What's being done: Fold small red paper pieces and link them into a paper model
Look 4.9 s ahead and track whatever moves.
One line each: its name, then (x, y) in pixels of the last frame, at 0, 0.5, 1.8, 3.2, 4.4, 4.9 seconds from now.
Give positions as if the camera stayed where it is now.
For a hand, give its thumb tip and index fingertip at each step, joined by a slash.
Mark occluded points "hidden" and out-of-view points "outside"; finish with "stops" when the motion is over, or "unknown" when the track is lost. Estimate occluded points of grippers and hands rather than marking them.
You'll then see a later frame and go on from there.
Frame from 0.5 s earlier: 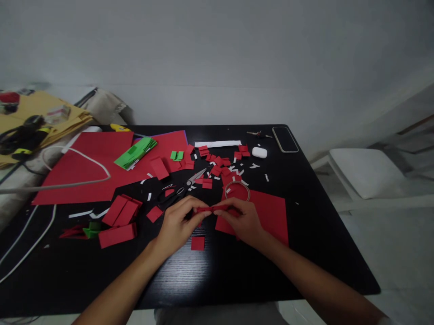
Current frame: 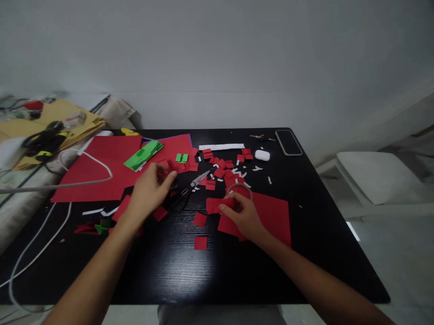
red folded paper model: (218, 206) (219, 207) (221, 208) (219, 209) (216, 215) (215, 214)
folded red paper piece: (165, 168) hidden (199, 198) (198, 204) (204, 212) (203, 209)
right hand: (219, 206)/(223, 205) (219, 206)/(225, 206) (223, 206)/(227, 203) (220, 208)/(225, 201) (213, 219)/(214, 207) (215, 213)/(219, 204)

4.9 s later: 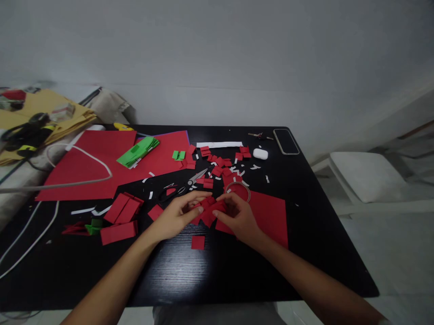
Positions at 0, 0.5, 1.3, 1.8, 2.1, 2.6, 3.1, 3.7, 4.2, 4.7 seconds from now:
red folded paper model: (213, 213) (214, 212) (216, 209) (217, 209) (217, 209) (215, 206) (213, 207) (213, 208) (214, 208) (217, 205)
left hand: (204, 208)/(212, 195) (207, 203)/(214, 199) (211, 213)/(213, 205) (213, 221)/(216, 201) (213, 220)/(218, 201) (213, 216)/(214, 199) (212, 216)/(212, 198) (211, 218)/(213, 198) (208, 214)/(215, 198) (210, 210)/(208, 197)
right hand: (213, 212)/(217, 202) (213, 211)/(217, 203) (212, 213)/(220, 207) (214, 211)/(217, 204) (213, 211)/(216, 201) (222, 200)/(217, 195) (222, 201)/(218, 195) (221, 204)/(218, 197) (214, 214)/(217, 199) (216, 210)/(218, 203)

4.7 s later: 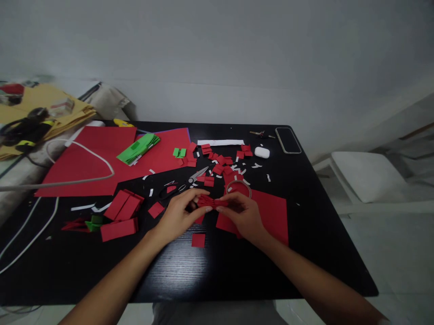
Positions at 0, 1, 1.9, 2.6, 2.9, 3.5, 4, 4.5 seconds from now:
red folded paper model: (218, 203) (216, 217) (216, 209) (216, 209) (215, 203) (215, 207) stops
folded red paper piece: (205, 201) (210, 212) (212, 206) (212, 206) (209, 202) (210, 206) stops
left hand: (210, 208)/(209, 195) (209, 213)/(220, 204) (214, 208)/(217, 195) (214, 208)/(217, 197) (215, 208)/(214, 193) (216, 210)/(216, 200) stops
right hand: (216, 208)/(219, 201) (212, 221)/(226, 219) (211, 220)/(222, 213) (210, 221)/(221, 215) (212, 217)/(222, 212) (210, 222)/(219, 216) stops

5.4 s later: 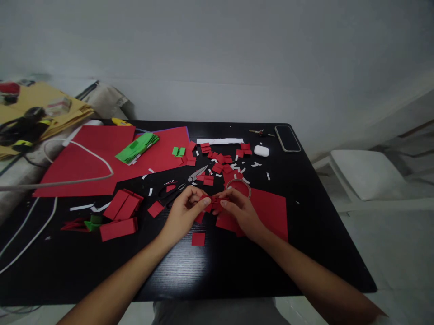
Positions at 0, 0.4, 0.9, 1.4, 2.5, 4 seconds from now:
left hand: (209, 198)/(204, 200) (209, 200)/(207, 198) (215, 215)/(216, 195) (216, 215)/(218, 197) (216, 213)/(214, 199) (211, 213)/(215, 193)

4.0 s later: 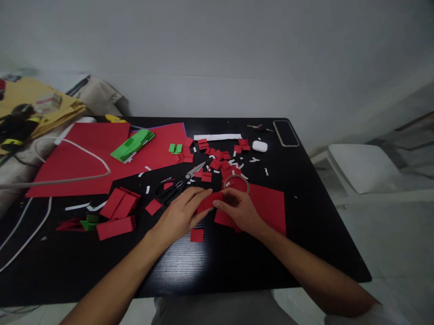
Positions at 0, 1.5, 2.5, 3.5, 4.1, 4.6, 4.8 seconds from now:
folded red paper piece: (204, 205) (206, 198) (207, 197) (209, 197) hidden hidden hidden
left hand: (210, 209)/(213, 190) (211, 198)/(211, 194) (211, 198)/(207, 193) (208, 193)/(210, 197) (214, 197)/(211, 200) (216, 199)/(213, 201) (216, 201)/(212, 203)

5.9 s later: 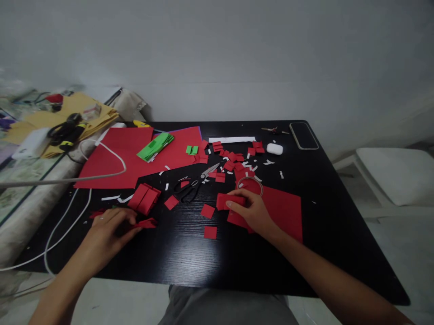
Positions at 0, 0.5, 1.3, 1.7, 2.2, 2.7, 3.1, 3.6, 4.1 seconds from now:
folded red paper rectangle: (142, 224) (196, 199) (223, 205) (222, 205) (220, 204) (220, 202) (219, 202) (219, 204) (218, 209)
left hand: (144, 226)/(134, 225) (195, 207)/(198, 201) (222, 214)/(228, 201) (223, 214)/(227, 203) (222, 211)/(223, 201) (222, 211)/(224, 195) (222, 210)/(225, 196) (221, 210)/(225, 197) (224, 213)/(228, 198)
right hand: (226, 202)/(227, 197) (222, 207)/(222, 201) (226, 210)/(226, 201) (226, 210)/(228, 198) (235, 188)/(229, 195) (227, 202)/(225, 194) (226, 203)/(225, 195) (226, 203)/(226, 195) (224, 207)/(224, 195)

